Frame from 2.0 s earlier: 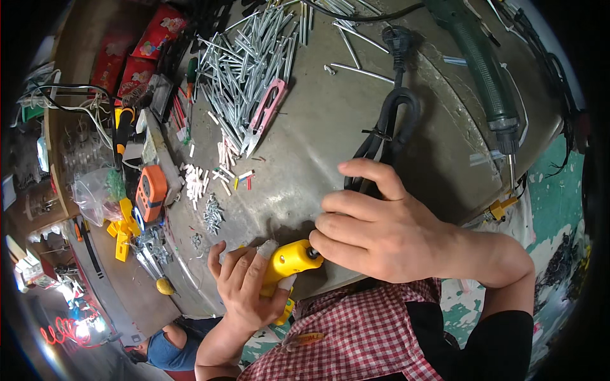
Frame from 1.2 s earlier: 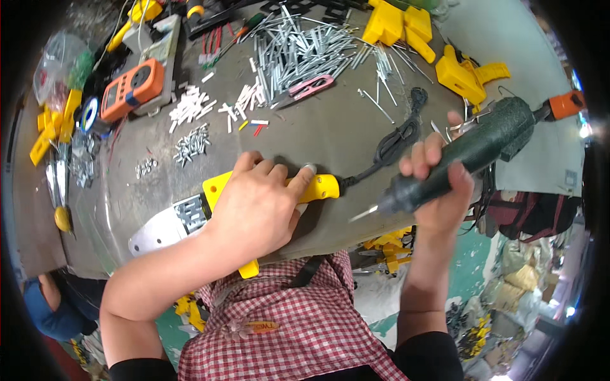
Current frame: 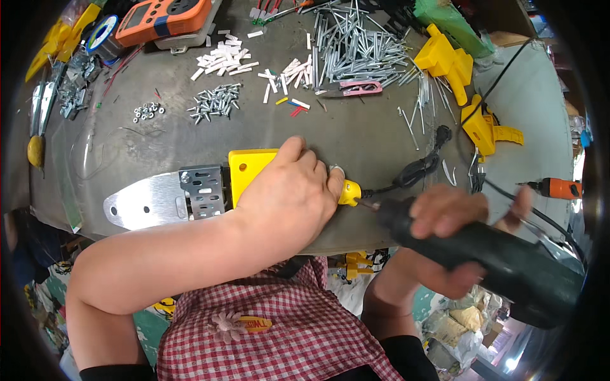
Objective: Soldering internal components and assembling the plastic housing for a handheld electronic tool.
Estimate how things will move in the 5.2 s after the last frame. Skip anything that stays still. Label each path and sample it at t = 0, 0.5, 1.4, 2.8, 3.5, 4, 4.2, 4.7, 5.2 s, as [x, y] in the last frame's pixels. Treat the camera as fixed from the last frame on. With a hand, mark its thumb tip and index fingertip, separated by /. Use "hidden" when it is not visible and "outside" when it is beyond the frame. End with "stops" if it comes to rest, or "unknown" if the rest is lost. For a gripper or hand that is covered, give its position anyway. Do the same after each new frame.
yellow pipe welding tool with metal plate and black cord: [250, 176] [248, 175] [258, 160] [270, 204] [258, 219] [260, 224] [262, 217] [265, 210] [256, 225]
dark green electric screwdriver: [481, 255] [470, 230] [358, 361] [234, 360] [59, 254] [59, 260] [163, 305] [384, 102] [496, 319]
left hand: [313, 199]/[328, 169] [314, 199]/[324, 169] [317, 195]/[324, 167] [266, 203]/[280, 141] [261, 213]/[279, 148] [264, 200]/[272, 160] [272, 201]/[277, 159] [274, 195]/[273, 154] [263, 215]/[270, 165]
right hand: [476, 276]/[505, 162] [423, 280]/[469, 173] [326, 366]/[416, 302] [245, 358]/[244, 333] [155, 335]/[181, 22] [142, 276]/[153, 58] [170, 280]/outside [352, 272]/[350, 10] unknown

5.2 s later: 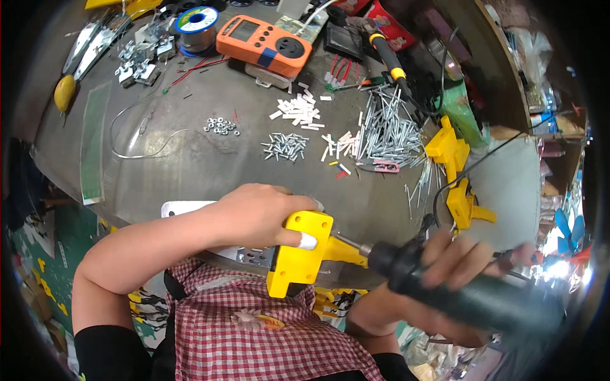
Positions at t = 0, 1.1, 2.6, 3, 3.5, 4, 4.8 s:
yellow pipe welding tool with metal plate and black cord: [301, 252] [305, 247] [295, 245] [302, 235] [302, 236] [300, 224] [305, 223]
dark green electric screwdriver: [467, 291] [393, 243] [394, 243] [397, 231] [399, 234] [407, 261] [394, 260]
left hand: [307, 246]/[315, 208] [281, 227]/[309, 182] [247, 218]/[252, 212] [254, 216]/[266, 200] [257, 221]/[270, 206] [256, 202]/[268, 189] [258, 193]/[273, 184]
right hand: [486, 329]/[521, 226] [432, 242]/[425, 221] [432, 243]/[426, 225] [435, 227]/[426, 212] [437, 231]/[428, 215] [445, 259]/[440, 237] [428, 266]/[428, 246]

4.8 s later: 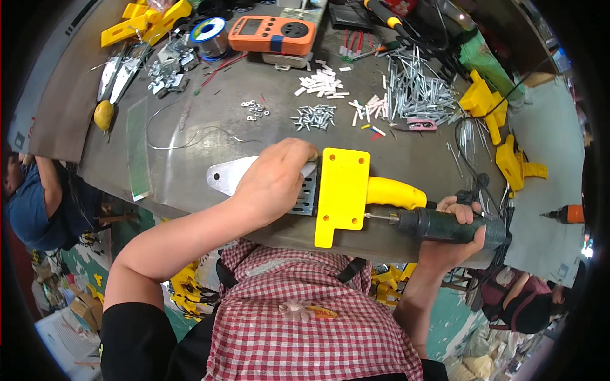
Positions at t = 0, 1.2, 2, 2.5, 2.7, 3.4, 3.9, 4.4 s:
yellow pipe welding tool with metal plate and black cord: [343, 190] [343, 191] [343, 190] [342, 188] [342, 189] [339, 186] [338, 189] [205, 142]
dark green electric screwdriver: [446, 227] [438, 231] [438, 230] [448, 228] [446, 227] [477, 225] [497, 220] [497, 220]
left hand: [294, 168]/[306, 155] [279, 205]/[280, 202] [296, 215]/[296, 210] [298, 216]/[302, 203] [299, 218]/[301, 205] [296, 217]/[300, 201] [296, 224]/[308, 153] [208, 183]/[200, 150]
right hand: [483, 229]/[480, 206] [481, 231]/[475, 204] [479, 231]/[472, 210] [480, 226]/[473, 207] [481, 226]/[474, 207] [506, 208]/[489, 199] [477, 185]/[478, 170] [312, 15]/[318, 20]

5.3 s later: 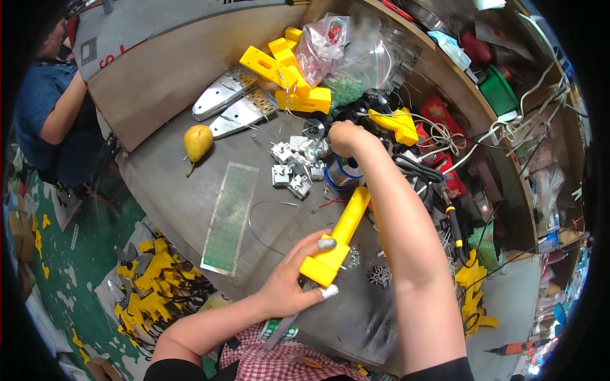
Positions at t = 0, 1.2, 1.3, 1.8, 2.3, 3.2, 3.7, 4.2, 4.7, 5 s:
round black dial knob: hidden [337, 294] [350, 272] [345, 261] [343, 262] [350, 263] [358, 263] [361, 261] stops
left hand: [329, 290]/[329, 242] [322, 282]/[309, 227] [322, 284]/[311, 230] [324, 286]/[319, 245] [322, 282]/[316, 246] [324, 282]/[320, 247] [331, 282]/[328, 251] stops
right hand: [339, 147]/[333, 141] [334, 302]/[349, 285] [342, 286]/[356, 267] [341, 277]/[354, 259] [337, 272]/[347, 258] [341, 277]/[353, 254] [351, 280]/[365, 257] [349, 279]/[366, 259] [353, 279]/[372, 260] [358, 272]/[364, 254]

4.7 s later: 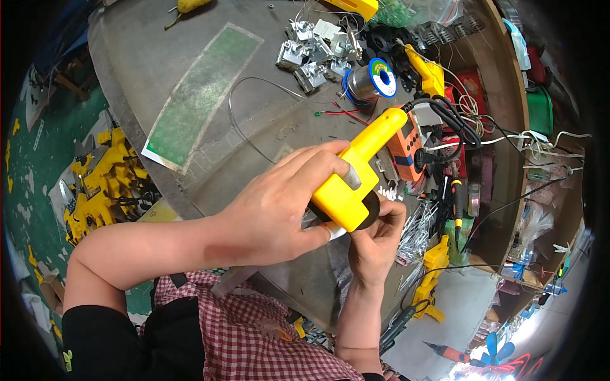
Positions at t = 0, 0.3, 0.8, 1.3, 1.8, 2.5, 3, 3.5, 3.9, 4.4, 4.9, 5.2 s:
yellow pipe welding tool with metal plate and black cord: [346, 190] [347, 192] [347, 191] [317, 158] [320, 148] [323, 151] [338, 169] [338, 169] [338, 169] [311, 155] [89, 259] [70, 147]
round black dial knob: [369, 210] [368, 206] [353, 194] [334, 181] [345, 159] [309, 132] [321, 145] [330, 148] [321, 144] [296, 138] [66, 238] hidden
left hand: [326, 223]/[344, 179] [325, 223]/[344, 181] [325, 223]/[347, 181] [311, 200]/[314, 139] [296, 148]/[301, 94] [291, 136]/[293, 83] [295, 140]/[340, 130] [295, 139]/[342, 150] [292, 132]/[316, 138] [352, 141]/[379, 90] [107, 191]/[123, 97] [79, 160]/[78, 154]
right hand: [349, 225]/[378, 210] [359, 219]/[369, 198] [364, 212]/[362, 198] [330, 204]/[339, 187] [337, 185]/[339, 173] [427, 139]/[446, 129] [421, 141]/[428, 139] [419, 143]/[426, 143] [419, 144]/[425, 145] [419, 143]/[423, 146] [354, 228]/[356, 195] [284, 216]/[281, 204]

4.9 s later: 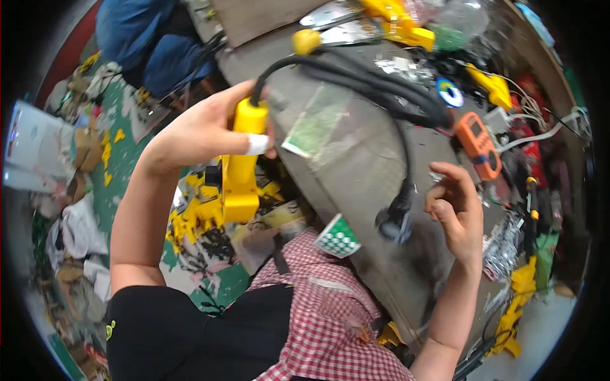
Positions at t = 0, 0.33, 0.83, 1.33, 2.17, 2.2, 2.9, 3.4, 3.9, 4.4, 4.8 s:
yellow pipe welding tool with metal plate and black cord: [240, 176] [197, 152] hidden hidden hidden hidden hidden hidden hidden hidden hidden
silver heating plate with perforated bracket: [351, 33] [351, 33] [351, 33] [351, 33] [338, 47] [338, 46] [318, 81] [313, 78] [392, 240] [376, 238] [376, 238]
silver heating plate with perforated bracket: [332, 14] [332, 14] [332, 14] [332, 14] [327, 19] [324, 19] [293, 99] [337, 88] stops
left hand: [262, 147]/[274, 101] [203, 165]/[202, 161] [274, 157]/[277, 150] [202, 132]/[200, 127] [310, 41]/[311, 21] [307, 43]/[307, 23] [297, 124]/[276, 84] [303, 93]/[299, 56] [363, 246]/[399, 225] [393, 46]/[394, 44] [373, 47]/[380, 41]
right hand: [430, 196]/[430, 173] [381, 206]/[379, 198] [386, 214]/[385, 208] [326, 91]/[332, 73] [349, 46]/[349, 37] [349, 47]/[349, 36] [336, 94]/[338, 65] [422, 199]/[422, 182] [518, 237]/[528, 234] [513, 265]/[519, 262] [479, 200]/[489, 189]

